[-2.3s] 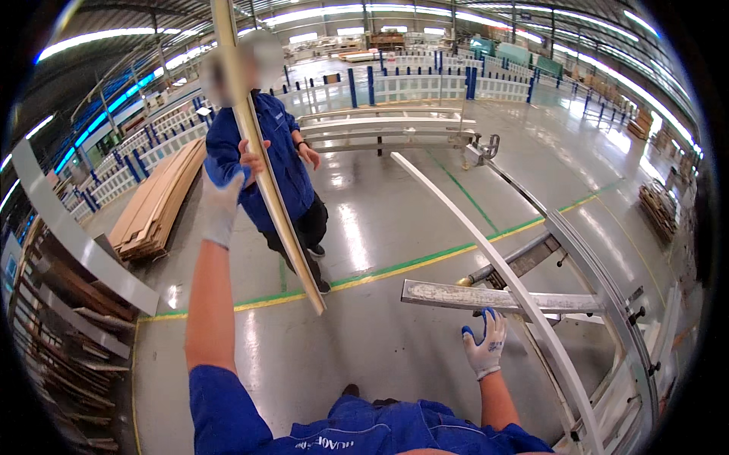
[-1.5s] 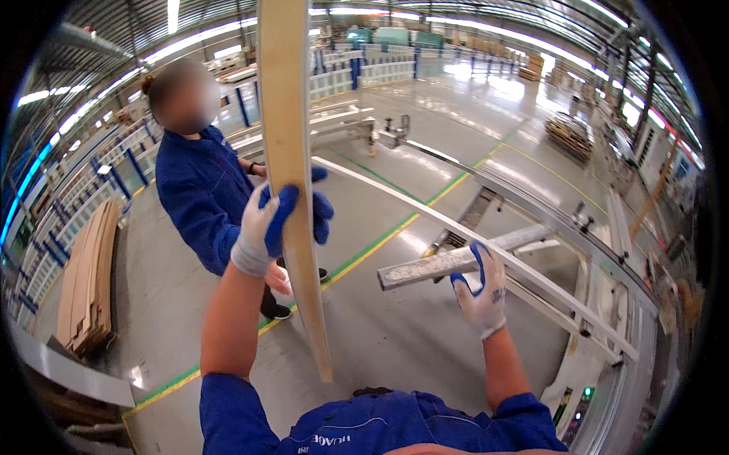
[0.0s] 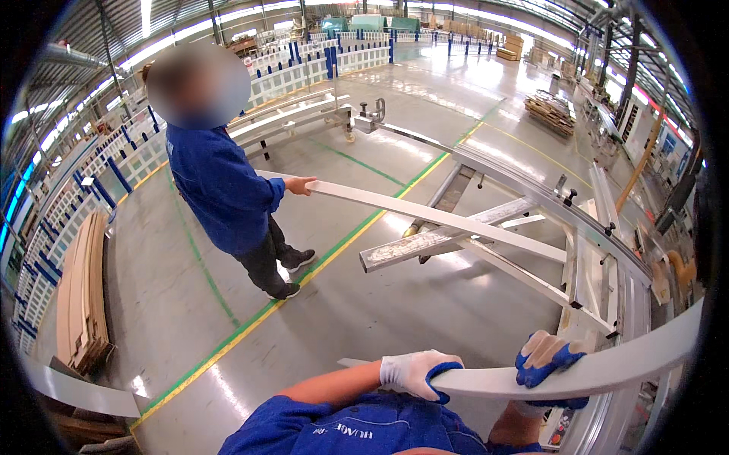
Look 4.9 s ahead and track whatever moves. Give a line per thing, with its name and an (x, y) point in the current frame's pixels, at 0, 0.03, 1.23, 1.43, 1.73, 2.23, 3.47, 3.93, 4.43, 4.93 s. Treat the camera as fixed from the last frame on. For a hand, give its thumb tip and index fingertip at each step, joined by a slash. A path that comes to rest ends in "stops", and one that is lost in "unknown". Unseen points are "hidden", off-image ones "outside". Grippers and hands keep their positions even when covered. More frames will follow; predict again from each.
long white-faced wooden strip: (501, 382) (499, 381) (553, 284) (554, 288) (566, 304) (556, 314) (534, 267) (575, 282) (589, 263) (590, 259)
panel saw sliding table with crosscut fence: (624, 336) (624, 336) (624, 336) (624, 336) (624, 336) (624, 336) (648, 315) (644, 341) (648, 330) (632, 341)
left hand: (440, 398)/(461, 375) (439, 398)/(459, 375) (398, 400)/(383, 371) (397, 405)/(382, 375) (422, 407)/(406, 380) (456, 351)/(459, 322) (484, 228)/(487, 213) (506, 237)/(507, 242) (531, 228)/(534, 232) (542, 224)/(540, 233)
right hand: (594, 390)/(563, 353) (589, 390)/(562, 352) (557, 326)/(543, 295) (557, 331)/(541, 303) (580, 339)/(564, 315) (569, 326)/(569, 317) (561, 309)/(563, 314) (614, 314)/(624, 304) (623, 292)/(632, 287) (623, 285)/(630, 283)

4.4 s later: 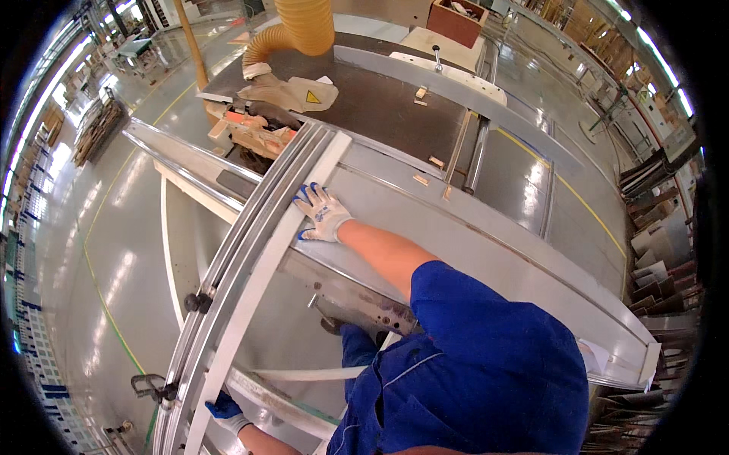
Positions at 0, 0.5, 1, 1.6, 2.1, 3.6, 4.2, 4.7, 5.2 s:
long white-faced wooden strip: (243, 316) (236, 311) (235, 304) (231, 301) (223, 294) (232, 299) (250, 359) (194, 420) hidden
panel saw sliding table with crosscut fence: (416, 233) (403, 228) (396, 225) (389, 221) (375, 215) (371, 213) (386, 232) (476, 358) (476, 358)
left hand: (207, 403)/(208, 388) (197, 389)/(205, 374) (195, 386)/(204, 373) (191, 382)/(204, 368) (186, 375)/(197, 363) (193, 385)/(199, 369) outside/(204, 444) unknown
right hand: (303, 236)/(298, 200) (289, 232)/(289, 199) (286, 232)/(285, 199) (280, 228)/(278, 198) (272, 221)/(272, 191) (271, 237)/(267, 203) (302, 278)/(289, 238) (242, 305)/(219, 227) unknown

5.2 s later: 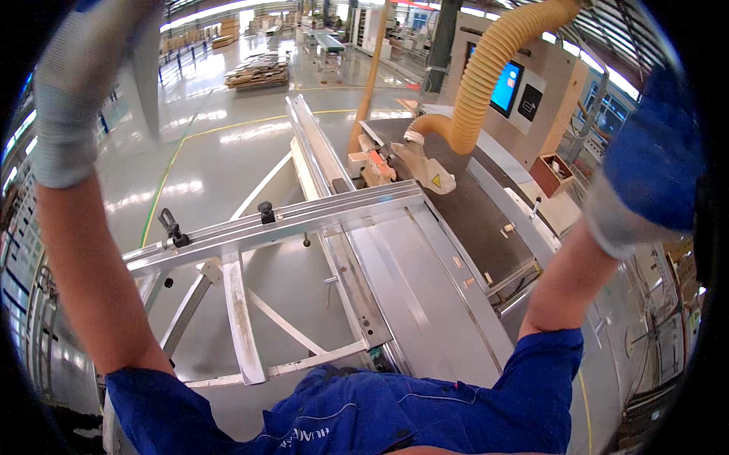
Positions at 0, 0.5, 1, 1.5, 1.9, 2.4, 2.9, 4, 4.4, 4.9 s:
long white-faced wooden strip: (142, 45) (341, 292) (285, 287) (282, 269) (279, 254) (279, 250) (281, 250) (280, 244) (279, 242) (276, 239)
panel saw sliding table with crosscut fence: (427, 301) (427, 301) (427, 301) (427, 301) (448, 227) (448, 239) (442, 256) (422, 279) (417, 286) (412, 293)
left hand: (185, 1)/outside (151, 304)/(141, 267) (177, 319)/(175, 299) (183, 290)/(190, 289) (180, 274)/(190, 275) (186, 270)/(196, 273) (187, 269)/(196, 273) (190, 263)/(200, 268) (190, 262)/(200, 265) (190, 259)/(200, 262)

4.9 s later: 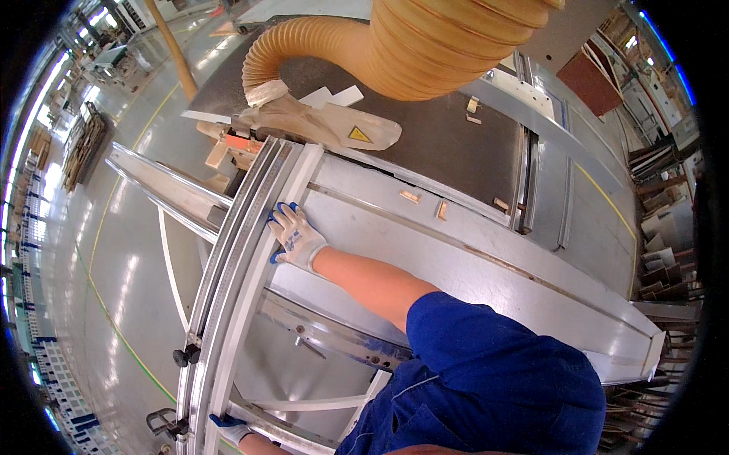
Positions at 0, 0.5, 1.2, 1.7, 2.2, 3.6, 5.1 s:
long white-faced wooden strip: (232, 339) (231, 342) (299, 412) outside outside hidden hidden
panel saw sliding table with crosscut fence: (399, 250) (400, 246) (419, 258) (394, 230) stops
left hand: (206, 415)/(212, 402) (207, 415)/(213, 400) outside outside outside unknown
right hand: (277, 260)/(274, 221) (276, 260)/(272, 222) (364, 303)/(345, 265) (473, 189)/(459, 179) (474, 410)/(430, 393) unknown

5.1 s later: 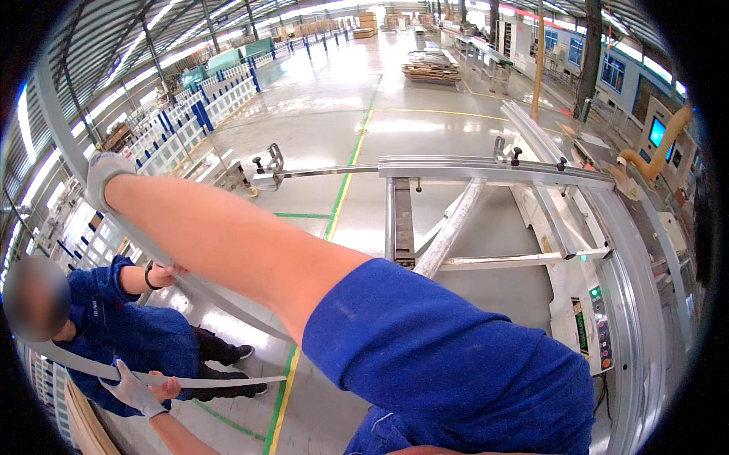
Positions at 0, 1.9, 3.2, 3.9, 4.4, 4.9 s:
long white-faced wooden strip: (120, 374) (608, 315) (576, 233) (571, 237) (550, 241) (537, 236)
panel saw sliding table with crosscut fence: (638, 273) (638, 273) (638, 273) (638, 273) (622, 252) (619, 263)
left hand: (115, 361)/(99, 377) (499, 406)/(497, 401) (536, 245)/(534, 227) (533, 242)/(527, 228) (512, 242)/(509, 227) (537, 268)/(527, 267)
right hand: (92, 195)/(98, 181) (616, 343)/(601, 328) (612, 245)/(616, 237) (634, 253)/(641, 250) (572, 258)/(574, 255) (572, 260)/(576, 255)

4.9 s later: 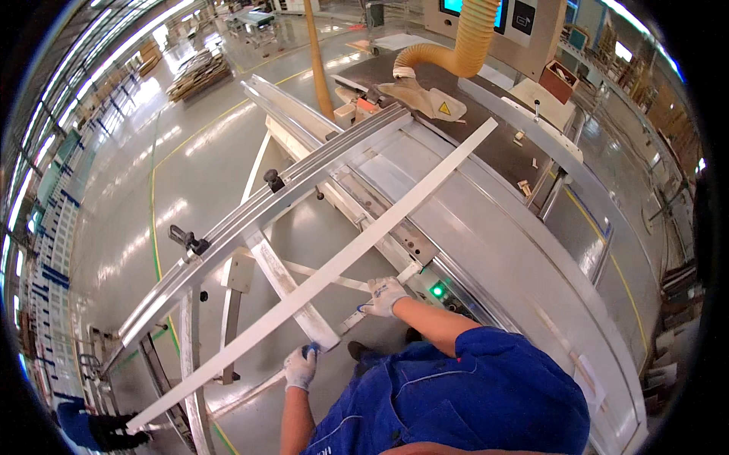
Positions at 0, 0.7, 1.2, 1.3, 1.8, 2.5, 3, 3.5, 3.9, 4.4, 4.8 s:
long white-faced wooden strip: (298, 298) (331, 264) (317, 250) (308, 249) (291, 250) (311, 216) (295, 228) (290, 222) (290, 218) (279, 232) (287, 211)
panel saw sliding table with crosscut fence: (467, 245) (477, 230) (477, 230) (477, 230) (477, 230) (462, 215) (453, 220) (447, 217) (444, 212) (439, 226) (440, 207)
left hand: (312, 350)/(303, 348) (252, 340)/(263, 328) (188, 337)/(195, 328) (176, 331)/(181, 323) (225, 288)/(221, 286) unknown
right hand: (362, 309)/(374, 286) (413, 218)/(409, 183) (398, 197)/(393, 168) (392, 198)/(388, 168) (356, 214)/(352, 187) (384, 177)/(392, 151) (378, 174)/(386, 149) (371, 169)/(379, 146) (366, 165)/(374, 142) unknown

